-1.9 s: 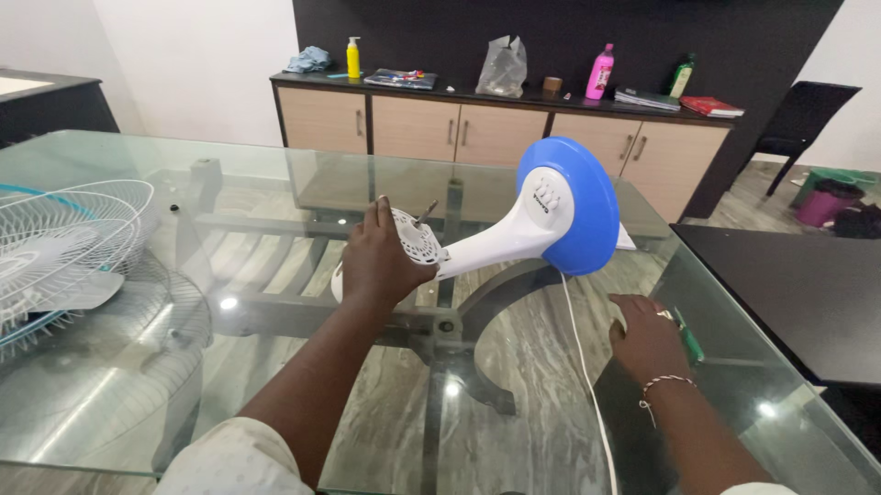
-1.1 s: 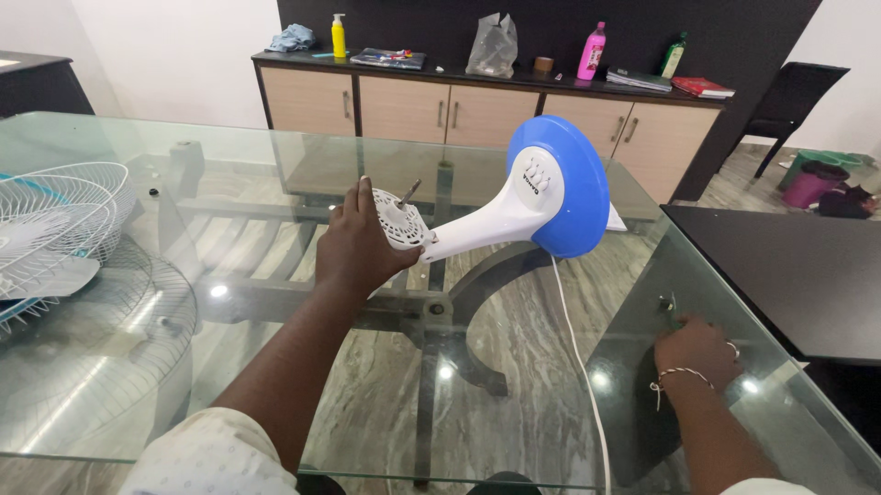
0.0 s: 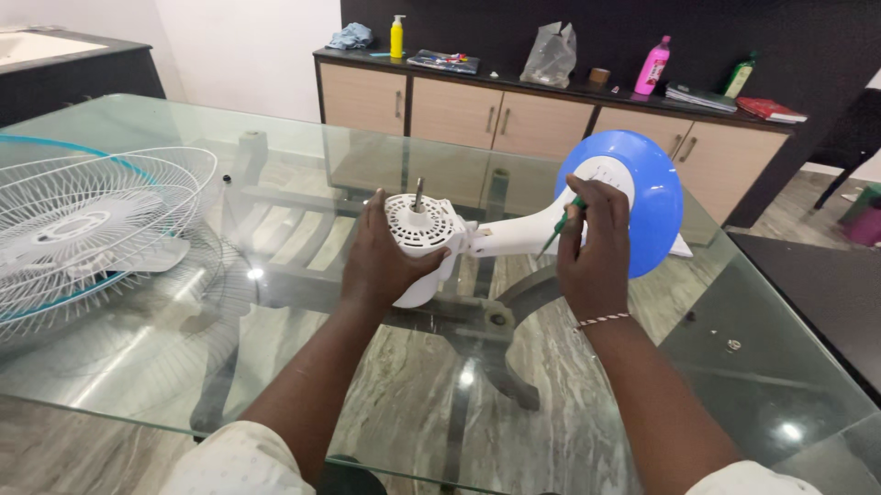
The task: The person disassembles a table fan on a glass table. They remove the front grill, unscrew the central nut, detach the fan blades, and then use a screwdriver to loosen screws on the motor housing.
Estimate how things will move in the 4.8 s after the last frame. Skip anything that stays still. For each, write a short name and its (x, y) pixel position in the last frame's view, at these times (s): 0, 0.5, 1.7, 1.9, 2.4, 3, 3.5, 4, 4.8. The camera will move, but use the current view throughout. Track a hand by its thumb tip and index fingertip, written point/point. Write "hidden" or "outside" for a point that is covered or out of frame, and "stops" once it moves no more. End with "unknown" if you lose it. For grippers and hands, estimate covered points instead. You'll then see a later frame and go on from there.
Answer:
green-handled screwdriver: (560, 224) (454, 172) (461, 159) (464, 155) (442, 153) (436, 176) (438, 161) stops
left hand: (445, 255)/(376, 190) (442, 260)/(376, 190) (441, 254)/(420, 196) (440, 253)/(419, 194) (440, 253)/(417, 195) (439, 253)/(414, 196) (437, 254)/(416, 196) (439, 253)/(415, 196) (451, 239)/(411, 212)
right hand: (575, 207)/(571, 179) (464, 158)/(473, 123) (474, 145)/(473, 120) (497, 126)/(476, 129) (474, 126)/(454, 133) (468, 127)/(453, 135) (464, 126)/(452, 143) (451, 117)/(453, 152) (457, 126)/(454, 157)

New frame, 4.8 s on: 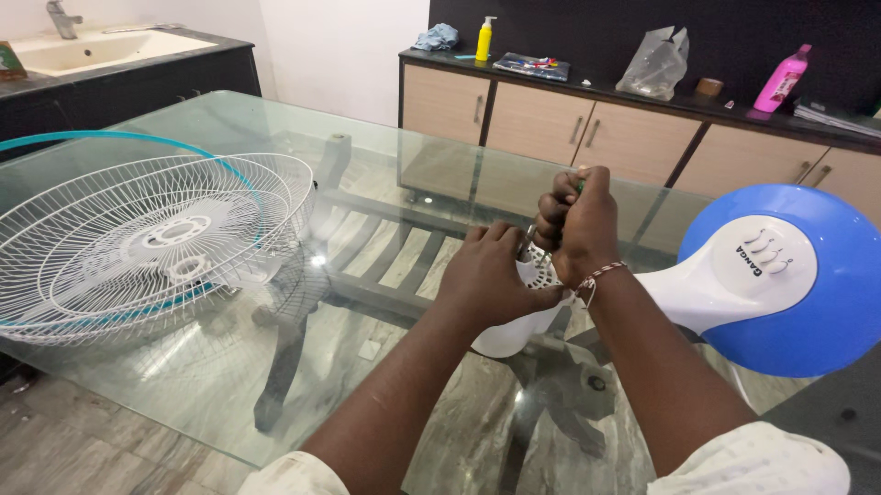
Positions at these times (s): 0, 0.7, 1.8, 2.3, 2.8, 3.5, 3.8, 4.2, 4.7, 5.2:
white table fan body with blue base: (674, 296) (681, 299) (694, 289) stops
green-handled screwdriver: (567, 206) (549, 221) (567, 214) (565, 213) (545, 212) (559, 212) (562, 211) (555, 207) (555, 208) (564, 204)
left hand: (564, 299)/(515, 258) (563, 300)/(520, 251) (559, 294)/(516, 233) (560, 294)/(517, 238) (560, 295)/(517, 240) (557, 290)/(516, 236) (558, 290)/(514, 237) (558, 289)/(516, 234) stops
right hand: (585, 166)/(577, 202) (562, 166)/(546, 188) (560, 193)/(566, 175) (570, 190)/(562, 165) (545, 198)/(539, 165) (559, 197)/(560, 166) (564, 192)/(569, 169) (552, 202)/(555, 163) (543, 205)/(556, 168) (554, 203)/(566, 165)

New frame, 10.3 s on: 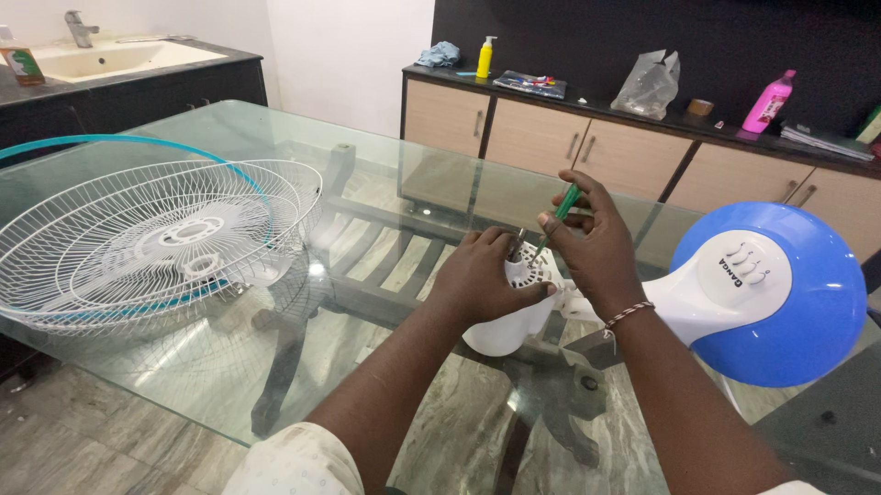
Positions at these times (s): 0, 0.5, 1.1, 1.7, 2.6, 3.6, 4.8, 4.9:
green-handled screwdriver: (557, 216) (597, 209) (550, 254) (544, 257) (536, 254) (541, 258) (552, 251) (554, 252)
left hand: (550, 295)/(512, 238) (546, 288)/(513, 242) (530, 284)/(512, 233) (530, 283)/(515, 238) (528, 286)/(515, 242) (527, 283)/(513, 239) (519, 265)/(514, 250) (518, 267)/(514, 254)
right hand: (542, 222)/(562, 179) (590, 210)/(614, 161) (536, 267)/(549, 256) (534, 269)/(544, 258) (540, 274)/(539, 252) (537, 276)/(535, 256) (528, 254)/(530, 261) (529, 253)/(529, 263)

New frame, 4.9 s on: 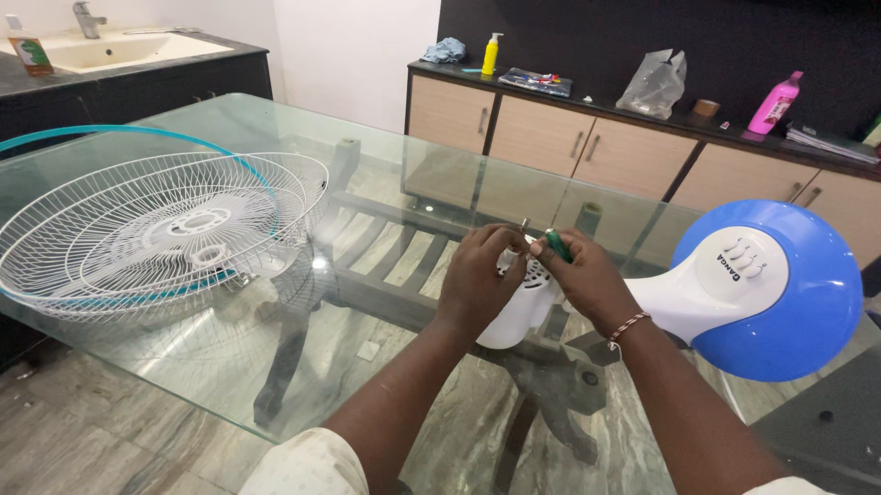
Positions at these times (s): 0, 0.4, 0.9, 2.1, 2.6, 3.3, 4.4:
green-handled screwdriver: (557, 245) (557, 249) (559, 250) (569, 247) (573, 208) (517, 215) (515, 215)
small metal screw: (526, 252) (437, 250) (401, 303) stops
left hand: (521, 259)/(518, 247) (435, 254)/(425, 252) (401, 305)/(395, 301) (539, 281)/(494, 230) (524, 280)/(491, 240) (525, 282)/(492, 245) (525, 283)/(493, 247)
right hand: (532, 246)/(532, 256) (532, 250)/(539, 253) (533, 249)/(545, 257) (551, 240)/(547, 261) (563, 183)/(562, 191) (506, 203)/(513, 186) (504, 200)/(513, 190)

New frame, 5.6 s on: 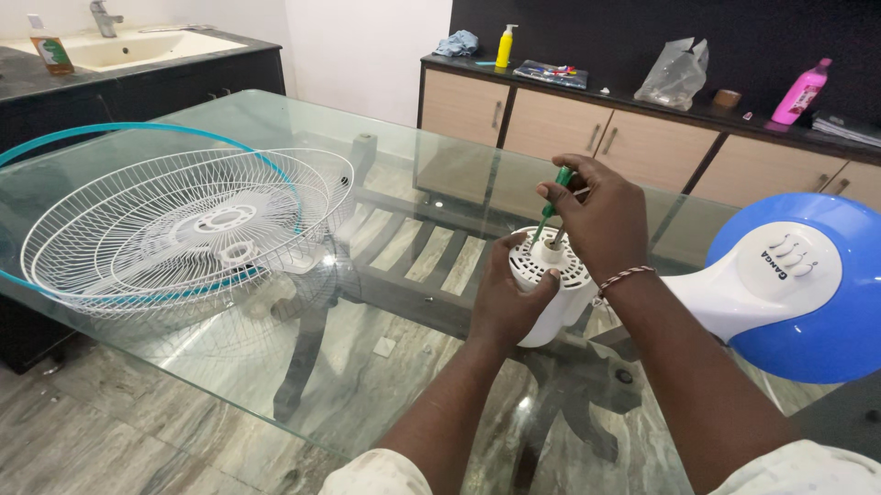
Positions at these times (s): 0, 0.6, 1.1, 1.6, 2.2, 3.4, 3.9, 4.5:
right hand: (540, 190)/(555, 162) (555, 185)/(551, 161) (535, 191)/(536, 160) (531, 195)/(540, 164) (527, 195)/(538, 171) (537, 193)/(543, 163) (542, 195)/(551, 152) (530, 192)/(538, 158)

